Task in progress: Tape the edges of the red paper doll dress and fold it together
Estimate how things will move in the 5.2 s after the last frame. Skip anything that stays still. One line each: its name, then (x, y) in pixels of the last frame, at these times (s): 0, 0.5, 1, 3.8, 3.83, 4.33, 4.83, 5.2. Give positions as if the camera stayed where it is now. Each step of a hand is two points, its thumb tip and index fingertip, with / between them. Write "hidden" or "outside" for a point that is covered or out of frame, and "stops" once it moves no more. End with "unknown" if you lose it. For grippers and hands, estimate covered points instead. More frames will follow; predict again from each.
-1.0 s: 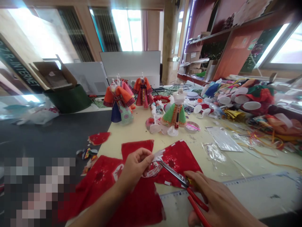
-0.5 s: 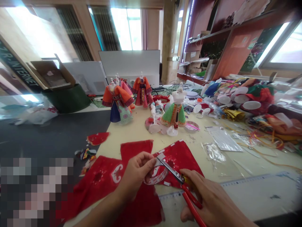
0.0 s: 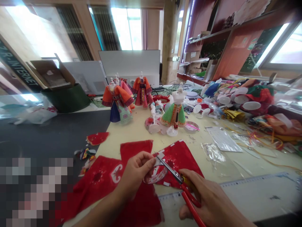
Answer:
red and yellow handled scissors: (182, 181) (183, 176) (186, 183) (192, 202) (192, 203) (201, 216) (201, 215) (209, 226)
roll of white double-sided tape: (155, 172) (152, 167) hidden (103, 168) stops
small piece of white tape: hidden (161, 153) (167, 172) (162, 194) (163, 194) (168, 209) (168, 210) (167, 201)
left hand: (158, 158)/(153, 162) (156, 156)/(153, 159) (116, 159)/(115, 148) unknown
right hand: (183, 203)/(177, 174) (182, 192)/(181, 168) (202, 199)/(195, 179) (198, 198)/(187, 184) (199, 200)/(187, 184) (207, 209)/(193, 194) (208, 209)/(193, 194) (218, 222)/(196, 199)

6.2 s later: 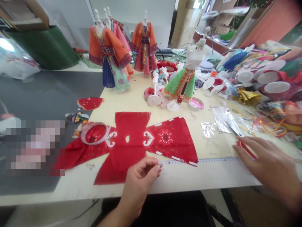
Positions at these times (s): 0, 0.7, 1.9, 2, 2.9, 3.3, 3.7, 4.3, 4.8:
small piece of white tape: (160, 166) (163, 169) hidden hidden (151, 112) stops
left hand: (160, 165)/(161, 167) (162, 168)/(164, 173) unknown

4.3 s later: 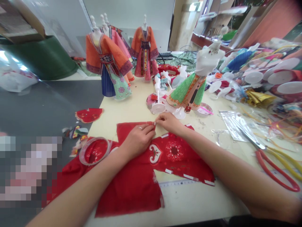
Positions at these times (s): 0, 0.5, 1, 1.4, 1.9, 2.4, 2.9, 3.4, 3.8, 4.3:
left hand: (152, 135)/(155, 134) (152, 134)/(155, 133) (151, 134)/(155, 133) (152, 134)/(156, 132) (152, 134)/(156, 132) (152, 134)/(155, 132) (152, 134)/(155, 133) (152, 134)/(155, 133) (152, 136)/(156, 135) (147, 130)/(151, 128)

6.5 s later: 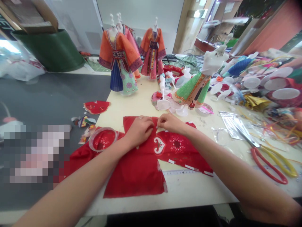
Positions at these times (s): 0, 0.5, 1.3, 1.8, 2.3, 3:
right hand: (161, 125)/(159, 128) (161, 125)/(160, 128) (161, 125)/(160, 127) (160, 124)/(159, 123) stops

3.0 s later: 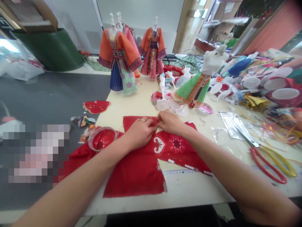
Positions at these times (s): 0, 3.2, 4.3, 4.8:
roll of white double-sided tape: (103, 139) (103, 139) (105, 138) (91, 134)
left hand: (154, 131)/(156, 130) (145, 119)/(149, 115) (111, 148)/(110, 146) (100, 154)/(98, 148)
right hand: (159, 123)/(159, 121) outside (150, 208)/(150, 210) (151, 223)/(153, 223)

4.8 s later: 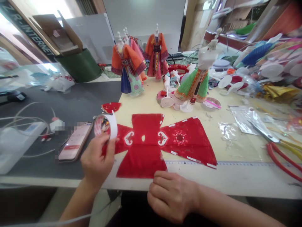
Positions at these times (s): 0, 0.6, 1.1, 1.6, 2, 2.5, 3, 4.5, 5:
roll of white double-sided tape: (106, 126) (144, 147) (157, 150) (159, 153) (158, 155) (157, 156) (153, 156) (146, 150) (146, 149)
left hand: (113, 141)/(111, 136) (144, 157)/(142, 149) (158, 161)/(160, 151) (162, 165)/(165, 157) (161, 167)/(164, 160) (162, 167)/(163, 156) (161, 163)/(163, 159) (150, 141)/(149, 148) (150, 141)/(150, 147)
right hand: (151, 196)/(154, 198) (179, 175)/(175, 175) (182, 168)/(179, 168) (179, 154)/(175, 147) (175, 155)/(173, 151) (174, 157)/(173, 160) (177, 156)/(173, 159) unknown

